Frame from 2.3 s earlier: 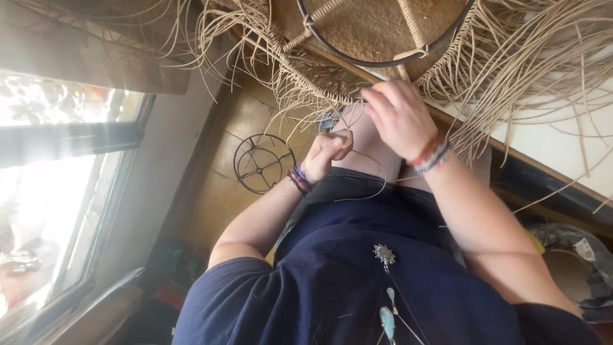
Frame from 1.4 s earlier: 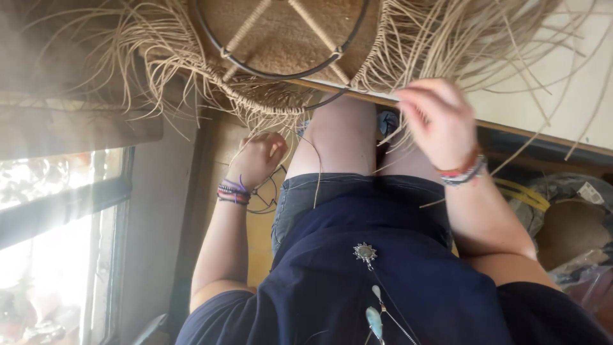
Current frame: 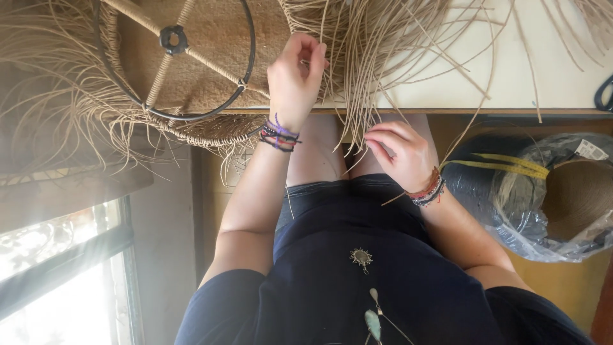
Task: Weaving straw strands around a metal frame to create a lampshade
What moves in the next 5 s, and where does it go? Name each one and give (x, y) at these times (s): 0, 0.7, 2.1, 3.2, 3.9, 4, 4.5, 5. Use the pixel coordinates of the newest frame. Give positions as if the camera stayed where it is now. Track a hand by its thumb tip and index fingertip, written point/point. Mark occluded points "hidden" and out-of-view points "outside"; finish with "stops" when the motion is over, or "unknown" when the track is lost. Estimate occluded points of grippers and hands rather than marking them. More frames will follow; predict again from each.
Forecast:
tan straw strand: (322, 40) (306, 117) (337, 198) (340, 197) (332, 195) (331, 189) (308, 185) (324, 175)
left hand: (321, 45)/(319, 53) (298, 141)/(312, 137) (268, 202)/(253, 187) (280, 153)/(297, 139) (263, 150)/(284, 148) (224, 146)/(247, 141) (167, 141)/(176, 137) (178, 182)/(180, 169)
right hand: (368, 139)/(365, 137) (311, 118)/(305, 111) (364, 159)/(359, 164) (345, 187)/(343, 183) (343, 183)/(338, 183) (349, 173)/(338, 175) (336, 183)/(343, 189) (331, 174)/(328, 174)

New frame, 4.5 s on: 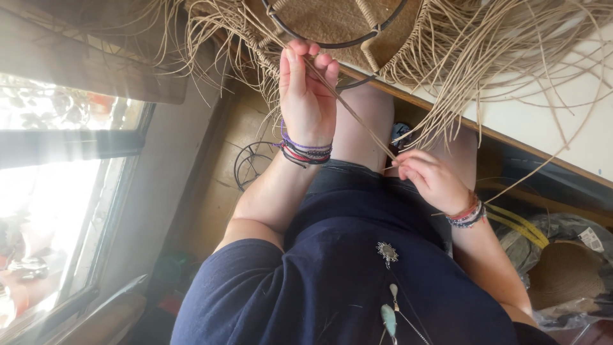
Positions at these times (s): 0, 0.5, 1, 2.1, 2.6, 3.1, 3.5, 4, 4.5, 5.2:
tan straw strand: (393, 157) (397, 161) (391, 87) (387, 94) (367, 115) (350, 130) (347, 111) (349, 117) (348, 114) (357, 151)
left hand: (293, 52)/(303, 52) (261, 102)/(279, 89) (349, 115)/(338, 79) (366, 71)/(368, 83) (324, 75)/(340, 51) (288, 127)/(286, 121) (318, 118)/(336, 130) (276, 32)/(284, 61) (264, 53)/(278, 77) (339, 124)/(325, 136)
right hand: (404, 170)/(404, 178) (402, 159)/(397, 158) (379, 79)/(377, 68) (383, 93)/(393, 73) (370, 109)/(366, 110) (352, 117)/(344, 120) (345, 120)/(339, 120) (350, 111)/(356, 125) (351, 113)/(354, 125) (331, 89)/(331, 82)

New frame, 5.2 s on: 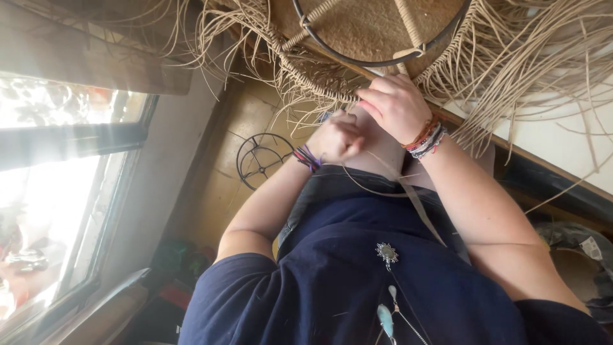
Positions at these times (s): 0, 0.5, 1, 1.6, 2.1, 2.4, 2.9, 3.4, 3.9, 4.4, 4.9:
tan straw strand: (369, 153) (264, 110) (264, 110) (264, 110) hidden hidden hidden hidden hidden hidden hidden
tan straw strand: hidden hidden hidden outside outside (528, 203) (463, 193) (459, 180) (519, 209) (454, 204) (474, 230)
left hand: (366, 140)/(348, 149) (350, 124)/(352, 121) (462, 180)/(456, 176) (482, 189)/(471, 189) (507, 184)/(501, 185) (508, 146)/(528, 118) (314, 119)/(344, 128) (318, 200)/(345, 190) (279, 95)/(295, 112) (448, 130)/(474, 118) (395, 83)/(413, 95)
right hand: (358, 101)/(358, 93) (396, 132)/(394, 110) (555, 180)/(558, 176) outside outside (557, 199)/(527, 195) (542, 171)/(523, 163) (556, 164)/(540, 161) (532, 175)/(519, 168) (452, 190)/(439, 197) (478, 185)/(457, 189)

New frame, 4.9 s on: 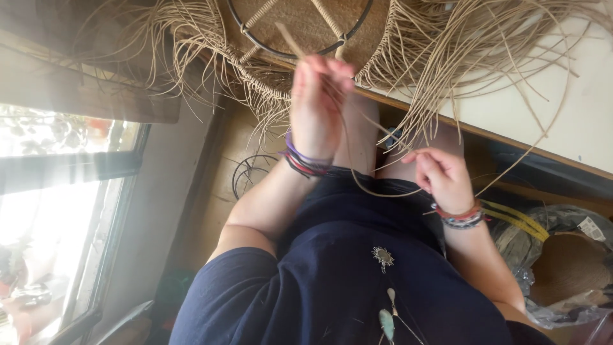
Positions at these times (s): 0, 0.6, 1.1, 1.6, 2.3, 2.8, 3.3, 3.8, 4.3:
tan straw strand: (414, 190) (382, 162) (402, 165) (344, 135) (354, 96) (332, 117) (328, 127) (316, 111) (312, 115)
left hand: (311, 64)/(326, 72) (258, 60)/(261, 63) (306, 132)/(320, 116) (339, 114)/(327, 99) (341, 82)/(343, 96) (310, 114)/(315, 99) (315, 177)/(323, 170) (285, 124)/(312, 134) (281, 96)/(298, 117)
right hand: (421, 154)/(405, 162) (392, 171)/(396, 180) (410, 132)/(392, 131) (329, 98)/(321, 77) (353, 110)/(357, 110) (340, 118)/(333, 126) (334, 121)/(325, 129) (325, 122)/(319, 121) (319, 118)/(321, 120)

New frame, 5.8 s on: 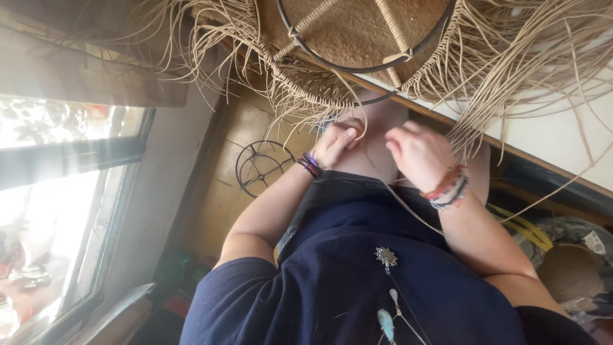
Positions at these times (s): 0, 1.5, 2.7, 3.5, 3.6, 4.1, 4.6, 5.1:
tan straw strand: hidden (499, 132) (431, 209) (453, 216) (452, 210) (419, 184) (434, 167) (382, 147)
left hand: (357, 127)/(347, 152) (438, 113)/(460, 91) (404, 103)/(430, 102) (351, 86)/(385, 98) (316, 80)/(338, 87) (280, 81)/(296, 92) (281, 110)/(318, 120) (375, 140)/(375, 113)
right hand: (387, 146)/(389, 141) (503, 131)/(481, 134) (441, 161)/(426, 165) (453, 158)/(436, 163) (455, 162)/(436, 168) (424, 183)/(426, 197) (453, 171)/(443, 166) (373, 93)/(374, 90)

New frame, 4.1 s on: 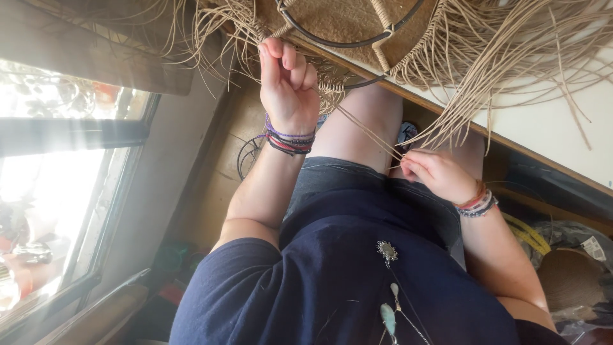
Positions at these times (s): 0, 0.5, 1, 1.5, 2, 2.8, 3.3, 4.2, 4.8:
tan straw strand: (398, 157) (419, 148) (368, 127) (377, 115) (400, 173) (381, 94) (379, 102) (352, 115) (353, 93)
left hand: (264, 46)/(278, 57) (267, 79)/(300, 87) (361, 119)/(360, 91) (361, 109)/(360, 109) (387, 108)/(384, 110) (323, 84)/(346, 66) (371, 89)/(392, 57) (315, 164)/(312, 156) (287, 27)/(291, 59)
right hand: (408, 163)/(410, 178) (437, 153)/(427, 148) (361, 73)/(362, 71) (369, 104)/(389, 68) (383, 110)/(390, 115) (394, 101)/(384, 109) (382, 103)/(383, 98) (361, 109)/(351, 116) (362, 105)/(369, 119)

